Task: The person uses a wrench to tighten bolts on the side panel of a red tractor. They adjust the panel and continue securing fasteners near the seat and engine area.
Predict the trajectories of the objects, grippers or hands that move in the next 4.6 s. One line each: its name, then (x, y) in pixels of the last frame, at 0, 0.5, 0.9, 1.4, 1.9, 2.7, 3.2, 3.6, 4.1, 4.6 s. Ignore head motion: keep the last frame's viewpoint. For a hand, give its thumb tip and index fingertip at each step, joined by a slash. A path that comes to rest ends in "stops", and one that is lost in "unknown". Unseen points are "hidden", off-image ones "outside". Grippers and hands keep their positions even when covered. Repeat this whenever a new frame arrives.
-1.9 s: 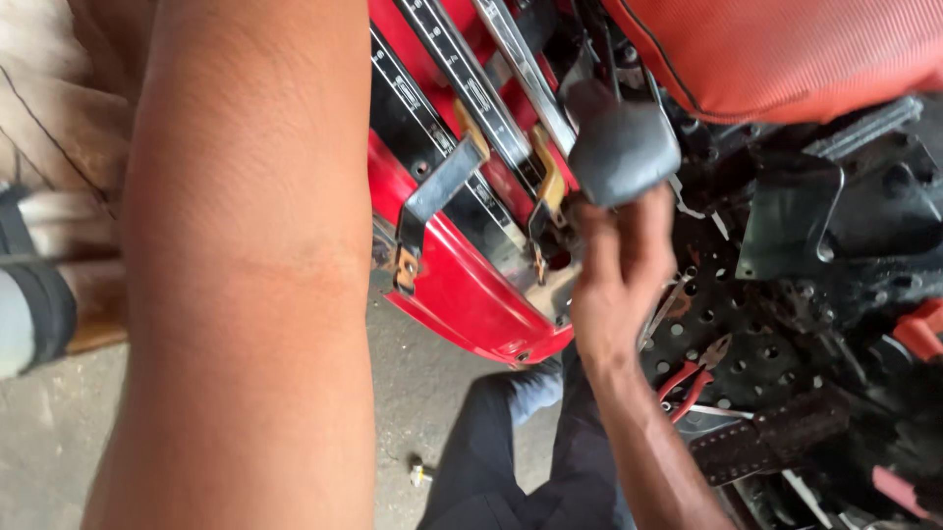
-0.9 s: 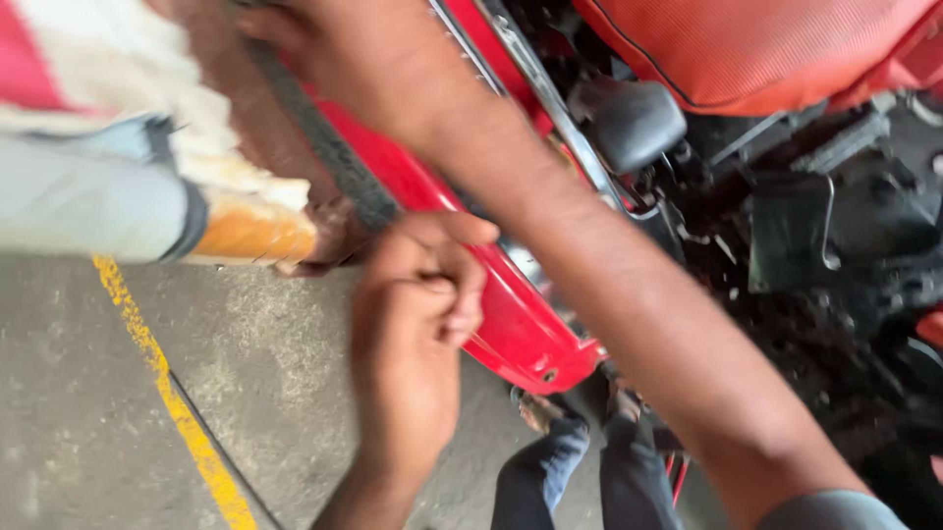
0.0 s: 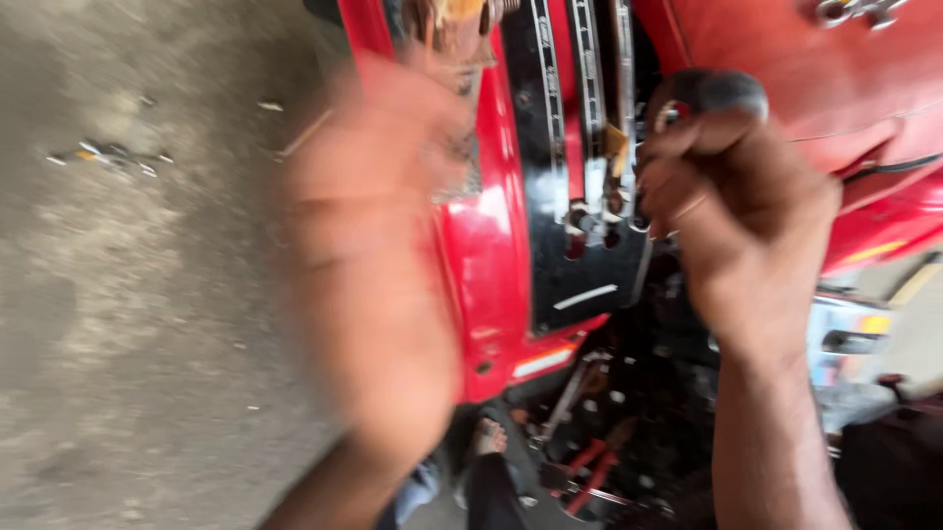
small silver bolt: (556, 139) (545, 112) (538, 93) hidden hidden hidden hidden hidden hidden hidden
right hand: (662, 169)/(659, 154) (589, 101)/(587, 82) (559, 87)/(555, 61) (582, 63)/(575, 49) (532, 106)/(529, 85) (530, 109)/(527, 88) (516, 96)/(548, 98) (517, 113)/(555, 124) (517, 104)/(535, 89) (513, 102)/(536, 100)

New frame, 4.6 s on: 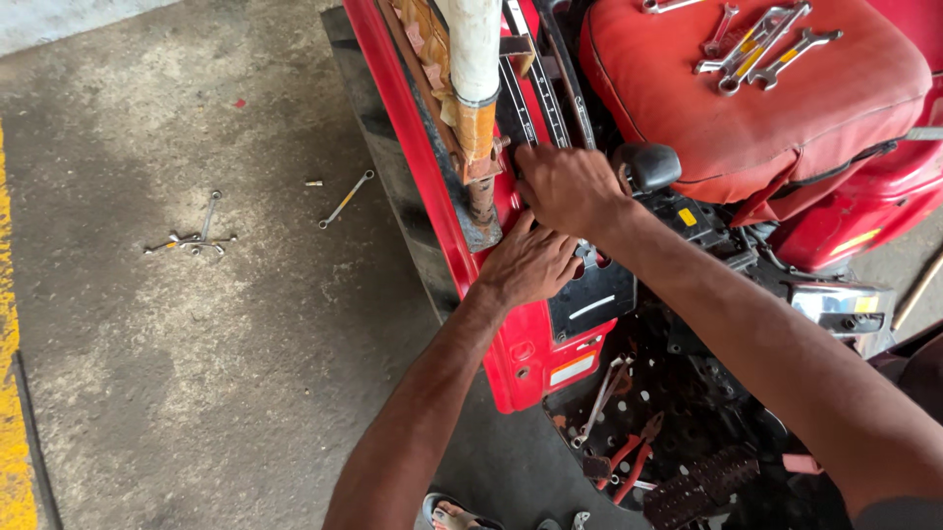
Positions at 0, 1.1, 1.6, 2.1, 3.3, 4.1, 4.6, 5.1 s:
small open-end wrench with yellow band: (791, 56) (791, 56) (791, 56) (791, 56) (791, 56) (806, 54) (711, 55) (706, 52)
left hand: (580, 262)/(571, 230) (566, 265)/(568, 236) (565, 261)/(550, 262) (560, 256)/(547, 260) (561, 259)/(547, 263) (553, 259)/(547, 259) stops
right hand: (517, 177)/(533, 172) (520, 159)/(539, 163) (616, 389)/(612, 389) (606, 382)/(625, 385) (730, 89)/(739, 82) (748, 64)/(757, 69) (768, 74)/(774, 63) (762, 55)/(772, 55)

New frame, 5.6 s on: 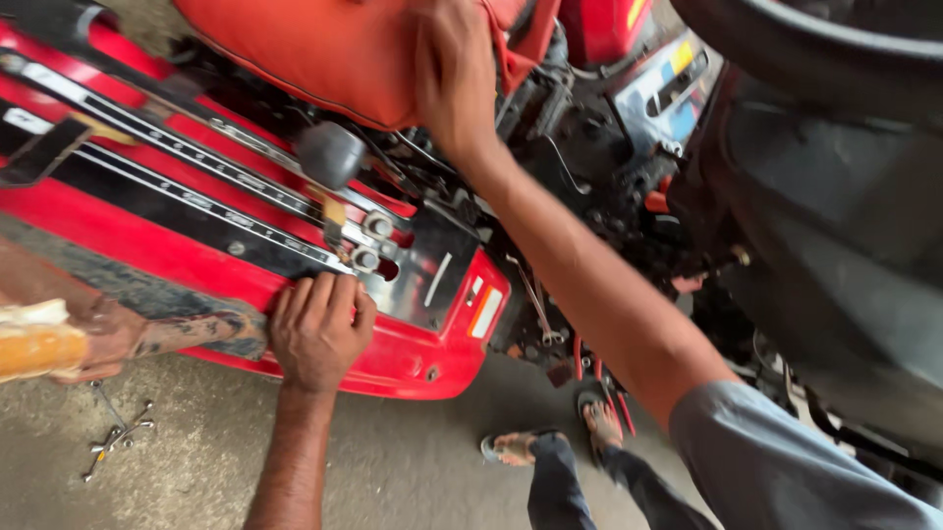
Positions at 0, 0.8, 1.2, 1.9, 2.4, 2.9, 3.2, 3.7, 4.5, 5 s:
long silver ring wrench with yellow band: (605, 355) (605, 355) hidden hidden (606, 326) (591, 339) (588, 404) (480, 344) (439, 325) (438, 332)
left hand: (354, 280)/(344, 297) (336, 277)/(346, 277) (326, 291)/(343, 290) (347, 284)/(350, 282) (346, 286)/(348, 282) (348, 282)/(348, 277) (344, 281)/(334, 249) (356, 273)/(345, 249) stops
right hand: (433, 57)/(426, 20) (585, 396)/(578, 390) (597, 352)/(605, 360) (598, 316)/(593, 326) (592, 328)/(593, 330) (589, 354)/(594, 355) (590, 415)/(587, 406) (491, 340)/(487, 343) (434, 321)/(450, 325) (433, 321)/(450, 318)

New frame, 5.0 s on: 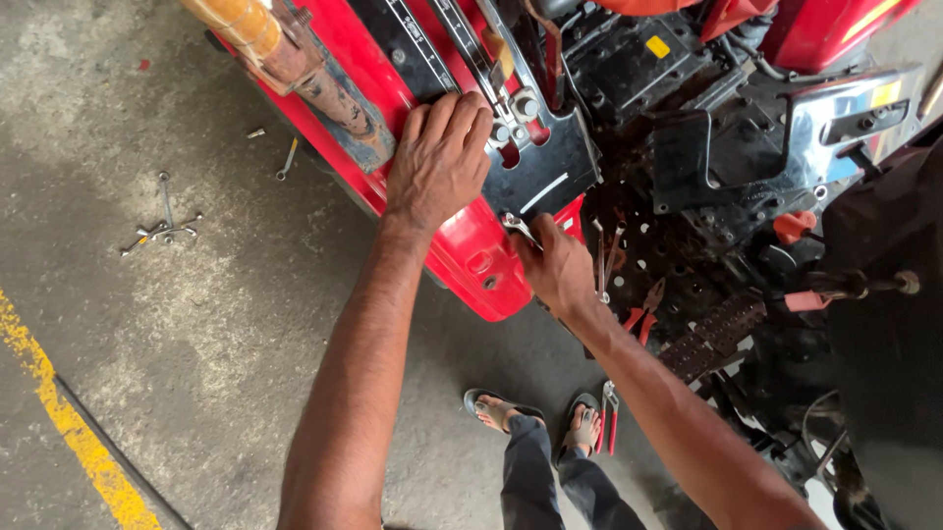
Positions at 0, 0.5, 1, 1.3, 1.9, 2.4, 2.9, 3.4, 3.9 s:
long silver ring wrench with yellow band: (529, 237) (531, 230) (561, 257) (567, 286) (584, 330) (568, 277) (567, 268) (521, 299) (591, 233)
left hand: (481, 142)/(481, 106) (487, 157)/(484, 142) (490, 155)/(488, 133) (484, 149)/(480, 139) (482, 150)/(481, 137) (486, 156)/(487, 125) stops
right hand: (517, 234)/(532, 239) (518, 231)/(526, 241) (558, 253)/(545, 244) (558, 270)/(545, 256) (581, 311)/(562, 292) (565, 278)/(552, 272) (535, 248)/(540, 260) (531, 231)/(516, 237) (524, 242)/(535, 241)

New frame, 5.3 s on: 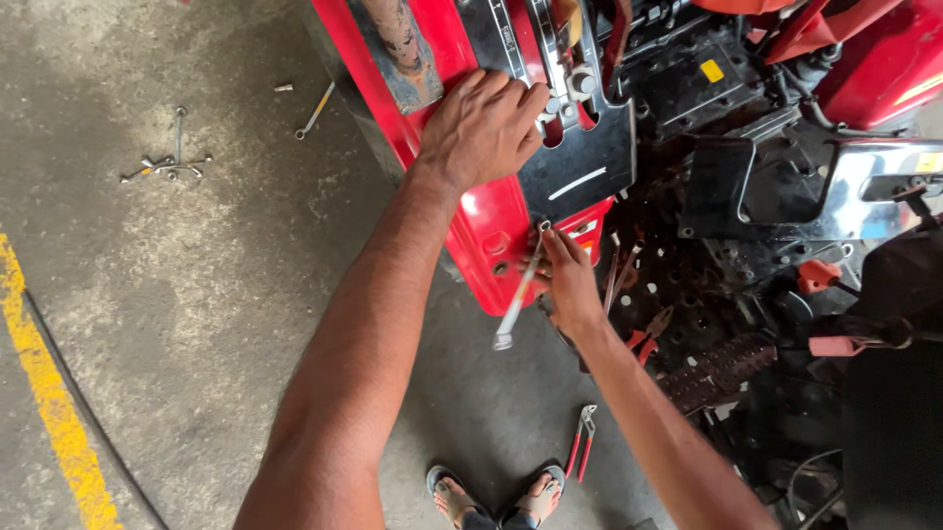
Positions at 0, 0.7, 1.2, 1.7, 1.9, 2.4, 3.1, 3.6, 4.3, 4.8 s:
long silver ring wrench with yellow band: (523, 286) (617, 215) (569, 251) (514, 287) (505, 281) (520, 306) (613, 204) (502, 284) (584, 251) (574, 263)
left hand: (532, 122)/(540, 84) (533, 124)/(541, 89) (532, 139)/(541, 106) (533, 134)/(542, 103) (531, 131)/(541, 100) (530, 134)/(539, 100) (542, 157)/(533, 142) (542, 150)/(532, 139) stops
right hand: (549, 230)/(533, 235) (548, 230)/(556, 234) (550, 233)/(550, 235) (548, 222)/(533, 235) (551, 225)/(531, 238) (533, 260)/(518, 258) (583, 224)/(582, 216) (532, 267)/(520, 260) (585, 225)/(567, 228) (567, 252)/(561, 248)

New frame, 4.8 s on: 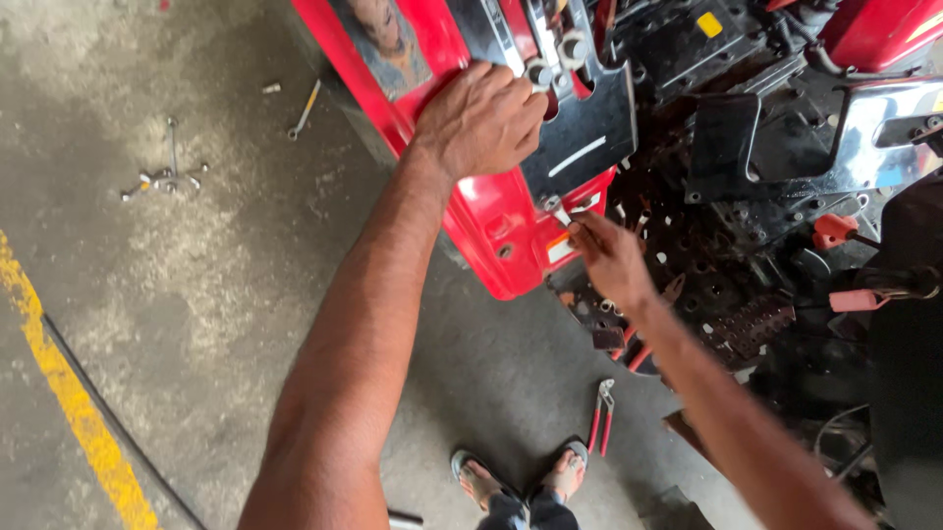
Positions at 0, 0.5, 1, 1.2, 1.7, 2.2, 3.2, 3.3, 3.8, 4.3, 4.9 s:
long silver ring wrench with yellow band: (581, 240) (614, 180) (555, 258) (607, 211) (497, 261) (606, 200) (597, 222) (601, 218) (523, 266) (537, 261) (565, 249)
right hand: (572, 229)/(565, 225) (583, 201)/(586, 195) (562, 239)/(550, 243) (583, 211)/(576, 206) (534, 233)/(516, 236) (582, 205)/(576, 197) (586, 221)/(580, 213) (581, 218)/(580, 210) (543, 244)/(528, 244) (544, 240)/(531, 233) (563, 231)/(556, 237)

